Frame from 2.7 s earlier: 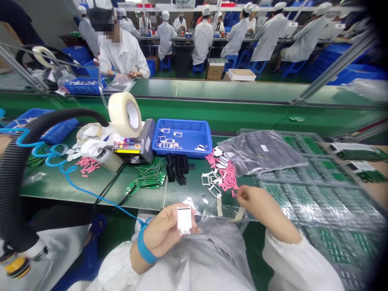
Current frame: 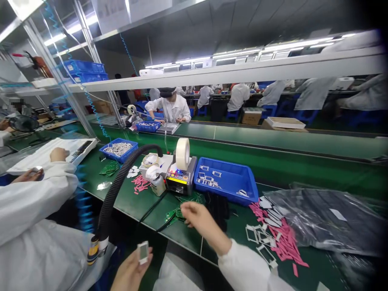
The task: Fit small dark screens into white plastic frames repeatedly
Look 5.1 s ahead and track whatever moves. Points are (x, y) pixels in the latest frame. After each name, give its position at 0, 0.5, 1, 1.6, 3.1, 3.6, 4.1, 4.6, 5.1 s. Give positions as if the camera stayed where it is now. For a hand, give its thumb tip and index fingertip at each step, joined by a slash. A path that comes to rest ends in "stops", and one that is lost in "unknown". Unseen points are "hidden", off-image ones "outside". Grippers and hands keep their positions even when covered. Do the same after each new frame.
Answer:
white-framed screen module: (143, 252) (101, 265) (151, 240) (196, 233) (263, 247) (254, 243) (244, 238) (235, 233) (215, 222)
green circuit board: hidden hidden hidden hidden hidden hidden outside (240, 221) (229, 227)
left hand: (141, 253)/(145, 245) (104, 269)/(102, 253) (150, 246)/(150, 235) (194, 235)/(197, 225) (243, 243)/(249, 234) unknown
right hand: (181, 211)/(180, 209) (182, 186)/(181, 188) (180, 211)/(183, 215) (204, 232)/(205, 243) (303, 268)/(294, 250) unknown

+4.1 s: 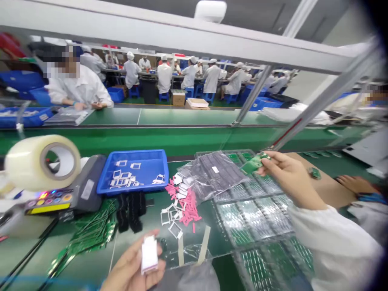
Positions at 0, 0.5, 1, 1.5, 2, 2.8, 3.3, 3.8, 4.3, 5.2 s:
white-framed screen module: (104, 279) outside (74, 270) (89, 280) outside hidden hidden hidden hidden hidden
green circuit board: (254, 164) (85, 271) outside outside outside outside (66, 232) (160, 149) (156, 162) (156, 162)
right hand: (262, 158)/(254, 159) (117, 288)/outside (82, 255)/(67, 259) (59, 270)/(76, 268) (41, 258)/(66, 257) (52, 262)/(65, 253) (124, 225)/(121, 219) (171, 150)/(173, 147) (129, 168)/(131, 163) (137, 234)/(133, 228)

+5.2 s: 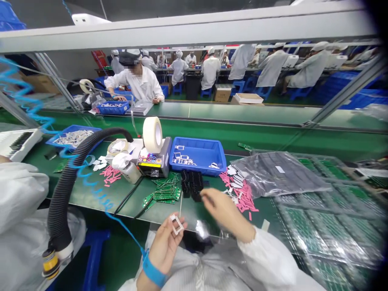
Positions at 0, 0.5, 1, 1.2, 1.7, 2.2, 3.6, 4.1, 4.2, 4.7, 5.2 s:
white plastic frame: (176, 224) (106, 249) (72, 269) (55, 277) (125, 278) (183, 257) (191, 243) (189, 243) (189, 242) (176, 216) (176, 228)
small dark screen: hidden (219, 179) (75, 262) (63, 273) (139, 251) (190, 228) (198, 224) (198, 225) (198, 225) (182, 208) (186, 221)
left hand: (174, 218)/(177, 214) (104, 248)/(109, 235) (69, 269)/(72, 257) (55, 275)/(57, 262) outside/(132, 263) (175, 264)/(194, 249) (191, 257)/(200, 235) (188, 254)/(198, 235) (187, 253)/(197, 234) (168, 209)/(182, 211) (166, 218)/(182, 220)
right hand: (204, 201)/(199, 197) (215, 181)/(214, 179) (72, 258)/(75, 263) (57, 272)/(60, 276) (132, 256)/(140, 228) (196, 232)/(195, 217) (203, 212)/(200, 219) (201, 212)/(200, 218) (200, 212)/(199, 218) (204, 217)/(204, 225) (182, 224)/(178, 214)

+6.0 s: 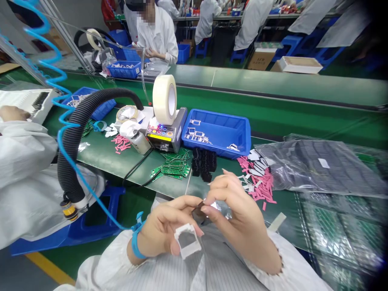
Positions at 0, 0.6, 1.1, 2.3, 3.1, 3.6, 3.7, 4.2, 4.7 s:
white plastic frame: (188, 240) (192, 240) (191, 233) (180, 204) (198, 210) (195, 196) (200, 199) stops
small dark screen: (199, 213) (201, 213) (200, 210) (198, 199) (198, 212) (195, 196) (200, 199) stops
white backlight plate: hidden hidden hidden hidden hidden hidden hidden (283, 165) (205, 178)
left hand: (181, 246)/(203, 234) (191, 262)/(209, 232) (189, 255)/(207, 228) (171, 187)/(192, 200) (187, 208)/(208, 208) (186, 191)/(198, 186) (189, 194)/(201, 189) (187, 188)/(202, 186) (189, 190)/(205, 186)
right hand: (204, 201)/(206, 206) (206, 200)/(209, 208) (206, 197)/(205, 205) (207, 207)/(202, 188) (205, 212)/(202, 200) (243, 181)/(243, 164) (259, 172)/(256, 166) (274, 164)/(270, 162) (211, 189)/(202, 183)

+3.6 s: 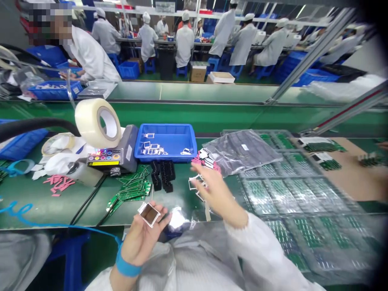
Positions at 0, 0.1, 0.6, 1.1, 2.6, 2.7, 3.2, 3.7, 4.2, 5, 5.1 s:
white plastic frame: (149, 214) (153, 216) (147, 215) (142, 218) (141, 228) (140, 212) (139, 215) (141, 217) (161, 220) (155, 225) (153, 223)
small dark screen: (149, 214) (153, 216) (147, 215) (142, 218) (141, 228) (140, 212) (135, 216) hidden hidden hidden hidden
white backlight plate: hidden hidden (217, 157) (150, 195) (157, 215) (163, 194) (145, 212) (142, 214) (161, 218) (155, 224) (153, 222)
pink connector strip: hidden hidden hidden hidden hidden hidden hidden hidden hidden (207, 196) (187, 211)
left hand: (138, 214)/(151, 203) (140, 216)/(154, 205) (133, 212)/(152, 202) (129, 216)/(149, 203) (126, 220)/(149, 213) (125, 215)/(144, 201) (134, 227)/(142, 201) (137, 223)/(148, 202) (152, 215)/(166, 213) (143, 225)/(163, 214) (140, 223)/(161, 213)
right hand: (190, 182)/(189, 166) (205, 167)/(203, 163) (211, 158)/(210, 157) (158, 203)/(147, 201) (161, 211)/(149, 207) (166, 194)/(155, 191) (150, 214)/(142, 217) (145, 218)/(137, 217) (155, 229)/(149, 216) (206, 196)/(207, 199) (191, 207)/(190, 211)

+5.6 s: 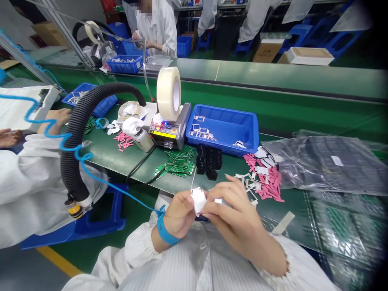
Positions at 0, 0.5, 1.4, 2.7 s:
white plastic frame: (198, 200) (186, 192) (127, 194) (164, 194)
small dark screen: hidden hidden (127, 194) (164, 194)
white backlight plate: (198, 200) (186, 191) hidden hidden
left hand: (191, 195)/(207, 196) (177, 192)/(190, 179) (124, 196)/(126, 189) (162, 195)/(169, 186)
right hand: (210, 203)/(204, 210) (191, 199)/(191, 191) (171, 154)/(170, 156) (164, 204)/(167, 213)

